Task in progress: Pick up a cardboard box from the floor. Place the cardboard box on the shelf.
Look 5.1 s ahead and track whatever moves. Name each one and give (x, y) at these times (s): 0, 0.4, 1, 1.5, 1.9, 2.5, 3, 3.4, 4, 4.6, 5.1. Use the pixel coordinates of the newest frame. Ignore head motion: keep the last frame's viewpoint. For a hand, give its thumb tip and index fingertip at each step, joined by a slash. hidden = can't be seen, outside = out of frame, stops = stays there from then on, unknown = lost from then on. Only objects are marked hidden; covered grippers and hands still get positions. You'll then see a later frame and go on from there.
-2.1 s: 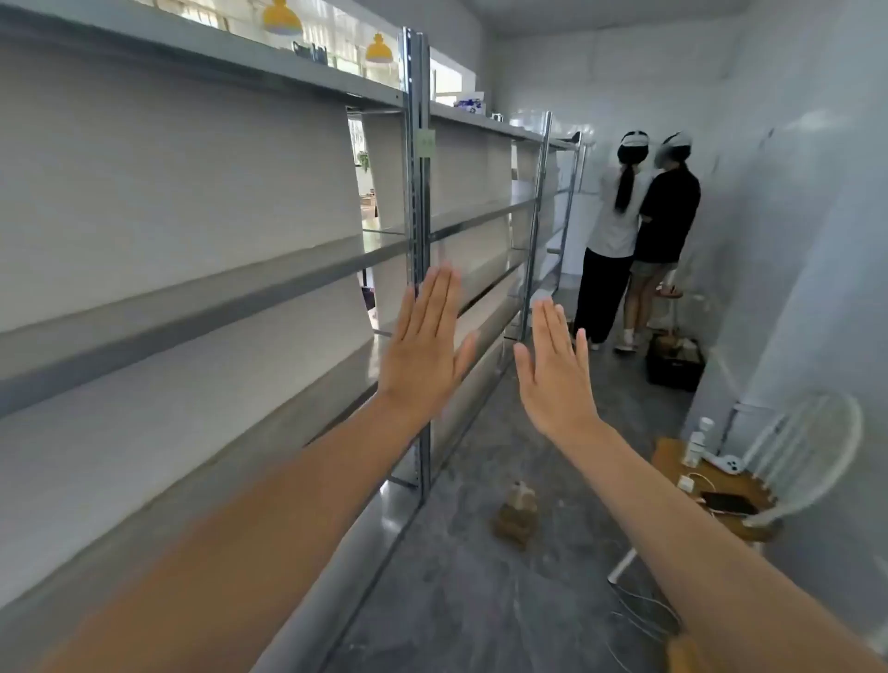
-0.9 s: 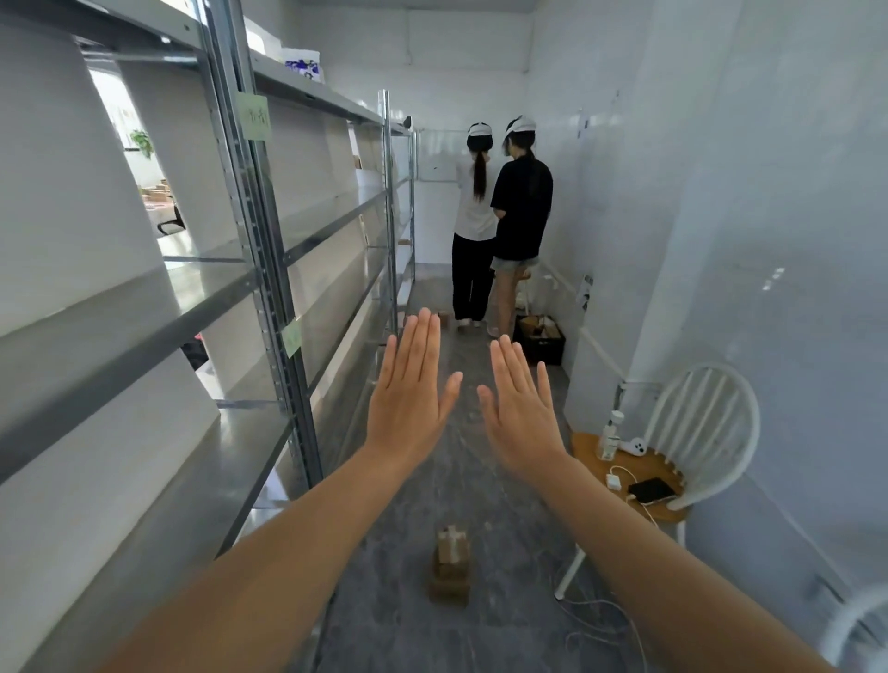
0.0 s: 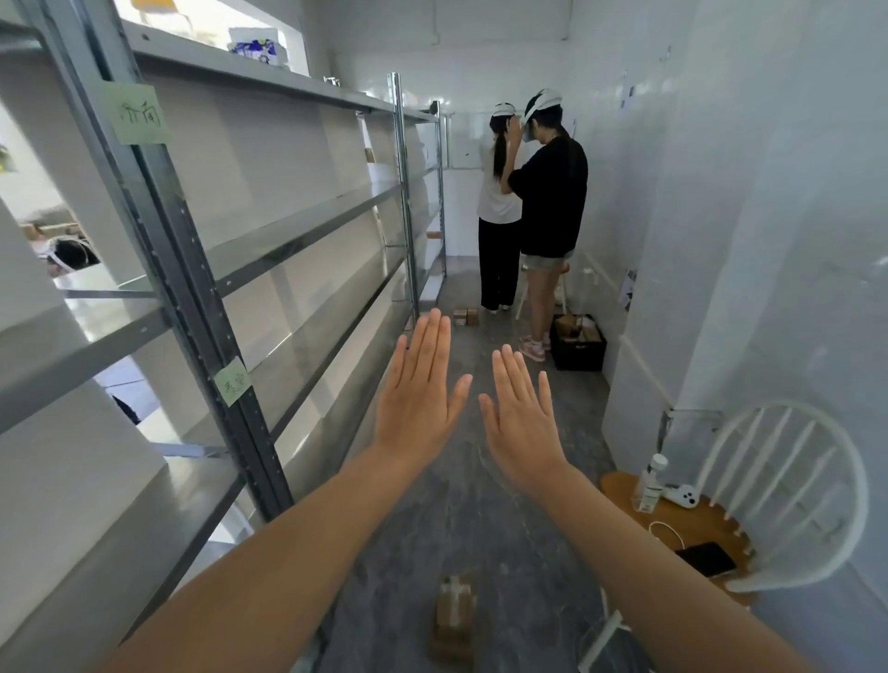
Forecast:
small taped cardboard box with red print and green note: (454, 608) (454, 608) (454, 608) (454, 608) (454, 608) (454, 608) (454, 608) (454, 608) (457, 605) (445, 506) (443, 389)
left hand: (466, 373)/(439, 322) (480, 362)/(457, 315) (441, 333)/(424, 297) (431, 322)/(420, 293) (438, 349)/(426, 324) (442, 426)/(427, 412) (441, 516)/(433, 505) (429, 572)/(424, 576) (435, 597)/(435, 614) (423, 490)/(421, 507) (419, 370)/(420, 384)
right hand: (487, 391)/(501, 349) (498, 380)/(511, 342) (453, 333)/(465, 306) (434, 327)/(446, 304) (446, 361)/(456, 342) (466, 447)/(473, 433) (460, 517)/(466, 506) (474, 578)/(483, 574) (469, 586)/(468, 595) (459, 482)/(451, 495) (463, 374)/(458, 390)

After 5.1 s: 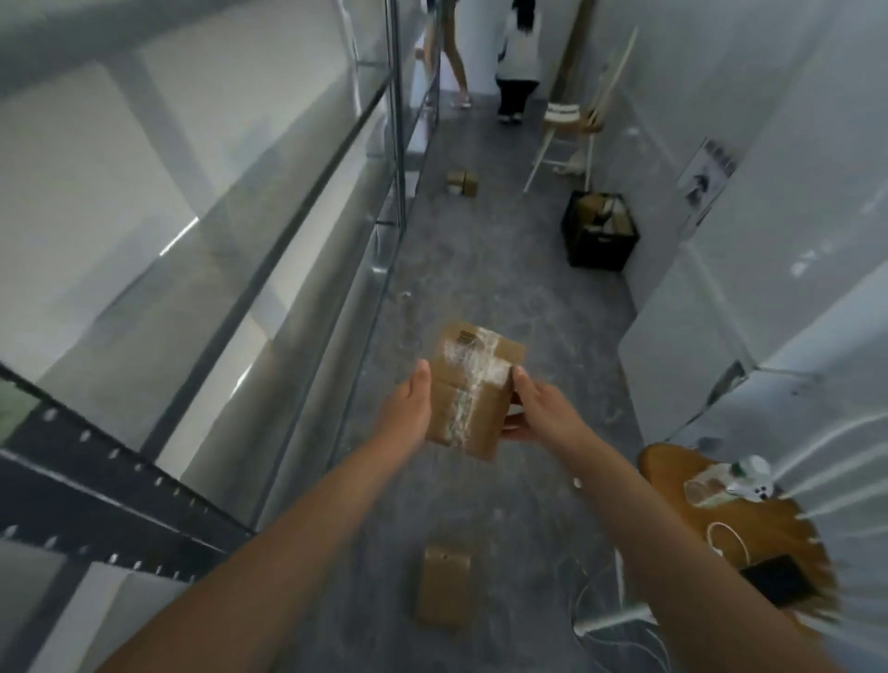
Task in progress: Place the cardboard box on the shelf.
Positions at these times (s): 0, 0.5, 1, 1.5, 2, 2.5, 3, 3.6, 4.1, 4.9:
small taped cardboard box with red print and green note: (470, 390) (513, 334) (508, 323) (550, 306) (558, 304) (575, 285) (575, 276) (523, 308) (511, 332) (501, 327)
left hand: (426, 359)/(423, 370) (453, 302)/(451, 293) (438, 299)/(469, 299) (477, 276)/(471, 245) (479, 309)/(474, 259) (492, 284)/(491, 246) (515, 289)/(483, 236) (478, 343)/(471, 300) (428, 289)/(424, 272) (425, 278)/(419, 256)
right hand: (514, 369)/(495, 387) (576, 326)/(542, 316) (565, 308)/(555, 279) (627, 273)/(562, 272) (630, 273)/(590, 260) (630, 288)/(606, 247) (638, 277)/(613, 231) (610, 284)/(582, 261) (582, 304)/(572, 234) (557, 339)/(548, 242)

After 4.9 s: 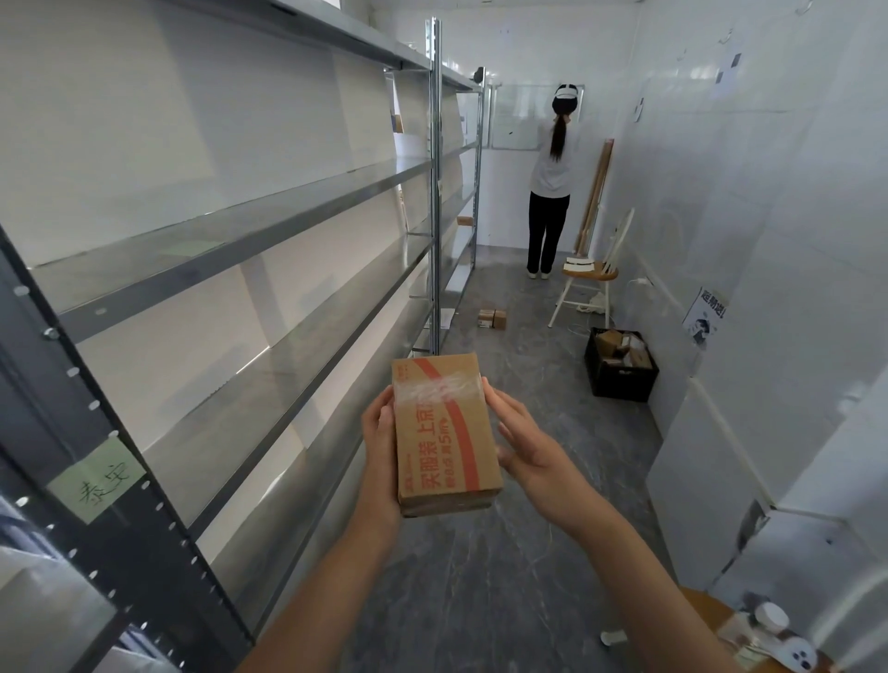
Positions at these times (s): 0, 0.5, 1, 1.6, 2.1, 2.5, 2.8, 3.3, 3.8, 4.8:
small taped cardboard box with red print and green note: (445, 434) (468, 425) (477, 417) (484, 447) (479, 422) (467, 410) (465, 419) (468, 424) (491, 438) (497, 423)
left hand: (399, 401)/(405, 387) (414, 403)/(447, 396) (434, 389)/(429, 350) (431, 405)/(446, 411) (417, 393)/(430, 398) (424, 397)/(439, 394) (410, 401)/(448, 407) (402, 403)/(404, 386) (433, 424)/(424, 396) (423, 428)/(442, 424)
right hand: (491, 446)/(482, 382) (508, 409)/(498, 368) (504, 436)/(480, 426) (503, 414)/(505, 404) (514, 388)/(496, 395) (515, 391)/(510, 374) (504, 400)/(512, 367) (513, 401)/(515, 367) (519, 401)/(508, 366) (557, 389)/(545, 369)

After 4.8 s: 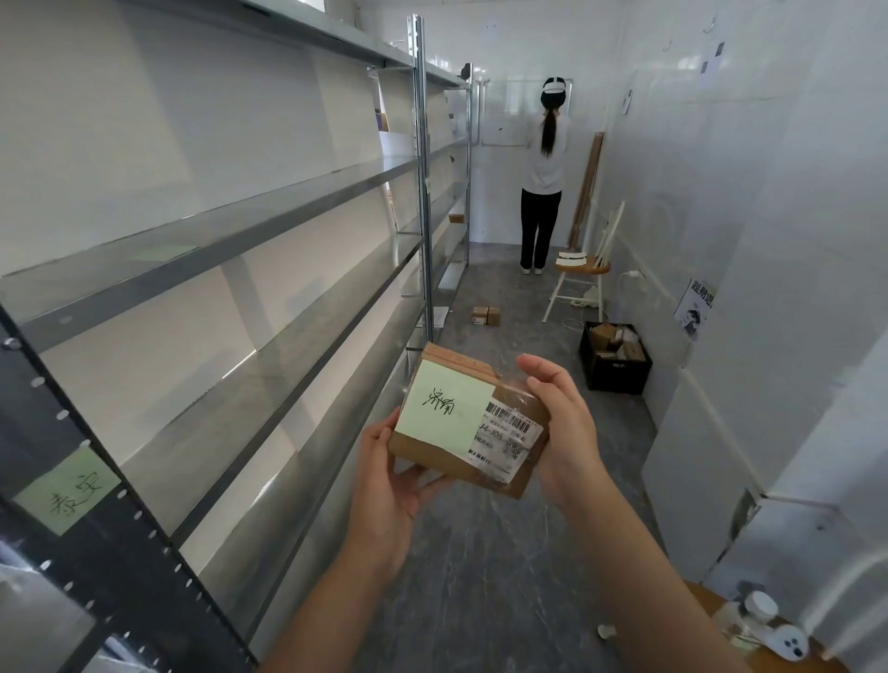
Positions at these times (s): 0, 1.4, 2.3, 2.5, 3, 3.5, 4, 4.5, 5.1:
small taped cardboard box with red print and green note: (469, 420) (303, 427) hidden hidden hidden hidden hidden hidden hidden
left hand: (394, 428)/(415, 423) (205, 497)/(194, 432) unknown
right hand: (528, 384)/(516, 365) (398, 379)/(378, 351) unknown

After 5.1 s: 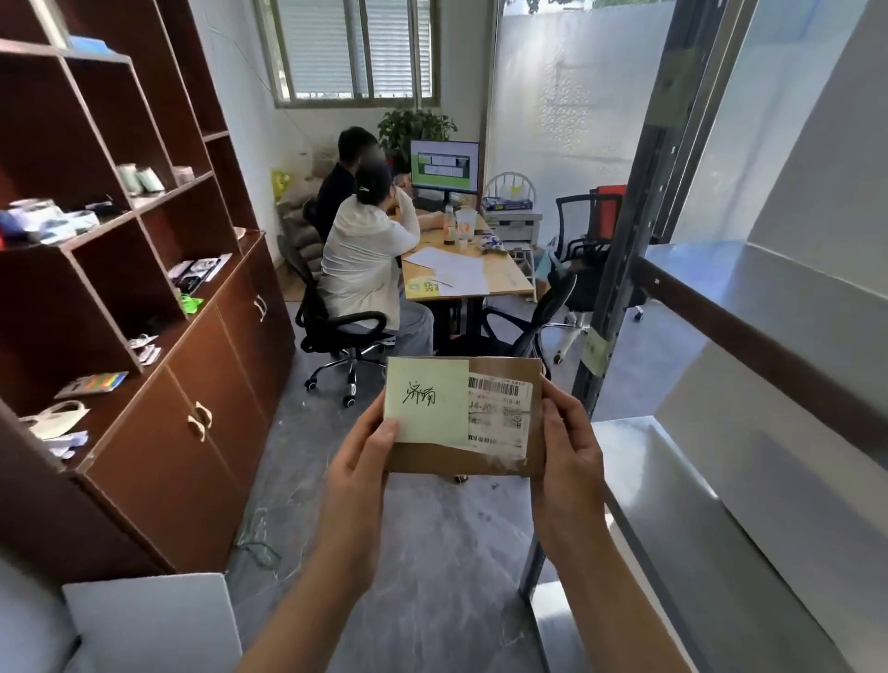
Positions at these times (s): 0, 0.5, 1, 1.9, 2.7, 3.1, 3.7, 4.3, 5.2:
small taped cardboard box with red print and green note: (463, 416) (503, 373) (538, 373) (568, 412) (571, 410) (591, 439) (652, 467) stops
left hand: (393, 425)/(400, 392) (452, 369)/(460, 351) (506, 357)/(503, 350) (556, 385)/(555, 383) (550, 383)/(558, 380) (566, 403)/(577, 401) (615, 422)/(639, 428) (633, 440)/(644, 435) (686, 443)/(721, 429)
right hand: (550, 406)/(534, 382) (573, 364)/(563, 343) (601, 374)/(594, 356) (608, 435)/(614, 420) (604, 438)/(612, 419) (630, 477)/(638, 454) (695, 509)/(702, 489) (709, 519)/(712, 510) (731, 538)/(786, 548)

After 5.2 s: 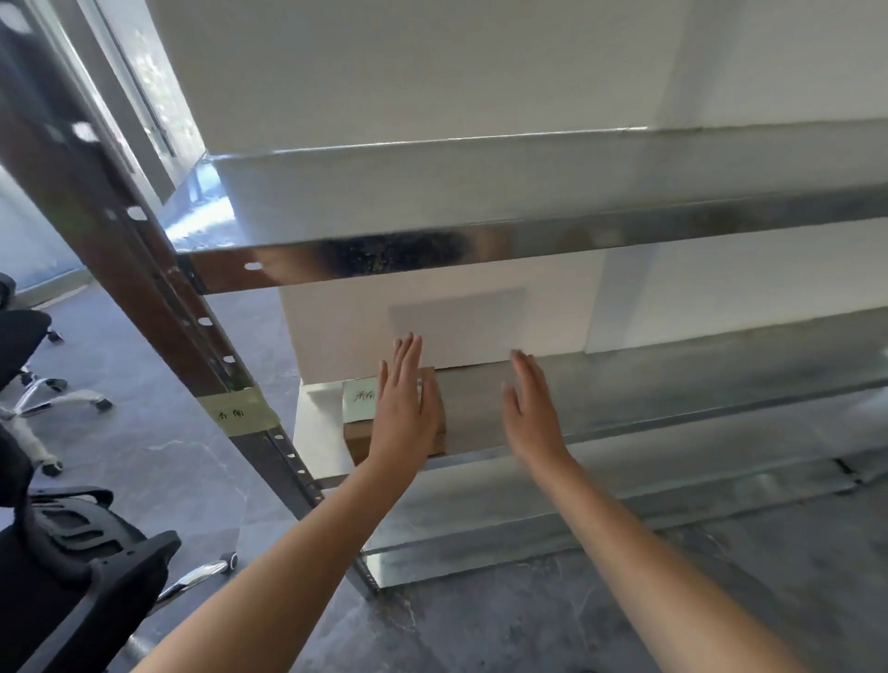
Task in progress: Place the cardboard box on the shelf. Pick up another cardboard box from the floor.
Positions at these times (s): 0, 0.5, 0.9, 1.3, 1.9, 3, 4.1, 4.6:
left hand: (425, 370)/(414, 334) (726, 379)/(709, 323) outside outside outside outside outside outside
right hand: (508, 382)/(514, 350) (762, 385)/(784, 359) outside outside outside outside outside outside

